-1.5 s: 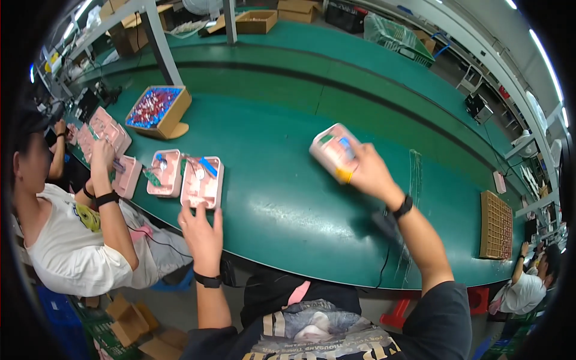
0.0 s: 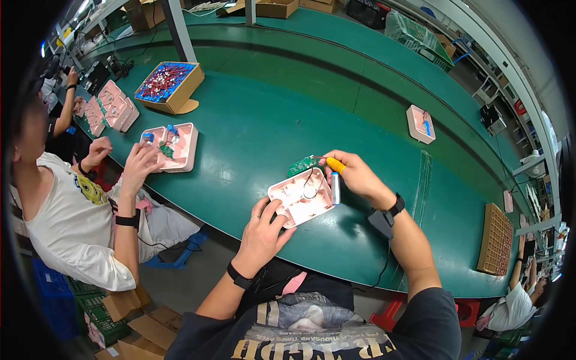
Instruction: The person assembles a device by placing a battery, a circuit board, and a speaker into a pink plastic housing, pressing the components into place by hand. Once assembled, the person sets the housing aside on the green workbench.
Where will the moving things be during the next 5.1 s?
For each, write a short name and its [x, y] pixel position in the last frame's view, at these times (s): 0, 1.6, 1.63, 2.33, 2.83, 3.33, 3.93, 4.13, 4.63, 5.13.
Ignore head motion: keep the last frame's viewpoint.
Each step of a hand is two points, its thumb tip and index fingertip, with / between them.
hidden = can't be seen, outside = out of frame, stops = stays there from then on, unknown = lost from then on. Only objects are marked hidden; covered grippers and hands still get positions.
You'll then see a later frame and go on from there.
pink plastic housing with speaker: [301, 198] [297, 212] [298, 212] [311, 223] [310, 232] [312, 231] [312, 231] [312, 231] [312, 232] [310, 225]
green circuit board: [302, 166] [310, 190] [311, 190] [328, 186] [297, 212] [298, 211] [300, 209] stops
blue cylindrical battery: [336, 187] [321, 185] [321, 185] [321, 185] [321, 185] [321, 185] [321, 185] [321, 185] [321, 185] [326, 191]
left hand: [291, 230]/[284, 221] [276, 209]/[279, 201] [277, 209]/[279, 200] [292, 223]/[292, 200] [296, 222]/[294, 208] [295, 222]/[293, 216] [294, 221]/[295, 213] unknown
right hand: [327, 162]/[320, 165] [323, 209]/[320, 193] [324, 208]/[321, 194] [339, 201]/[337, 193] [318, 214]/[312, 206] [317, 213]/[311, 207] [316, 213]/[311, 207] [316, 212]/[310, 206] [317, 212]/[314, 205] [337, 194]/[330, 185]

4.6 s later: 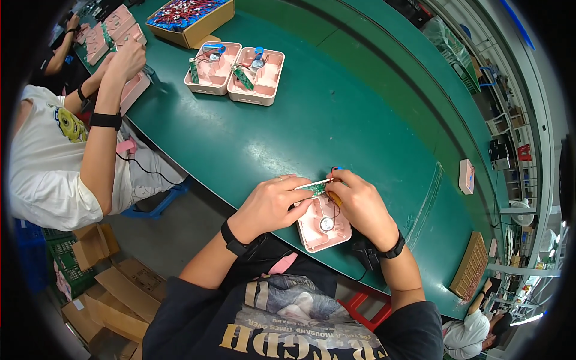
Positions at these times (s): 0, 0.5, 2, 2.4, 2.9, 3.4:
pink plastic housing with speaker: [322, 218] [323, 210] [316, 201] [322, 209] stops
green circuit board: [315, 189] [313, 186] [302, 179] [301, 188] stops
blue cylindrical battery: [338, 169] [345, 177] [314, 160] [319, 163] [342, 197] [334, 193]
left hand: [307, 202]/[309, 194] [303, 200]/[306, 193] [295, 194]/[300, 185] [299, 200]/[300, 194] stops
right hand: [331, 197]/[330, 188] [356, 183]/[352, 172] [333, 207]/[331, 190] [331, 170]/[326, 154] [338, 206]/[340, 190] [333, 195]/[333, 179]

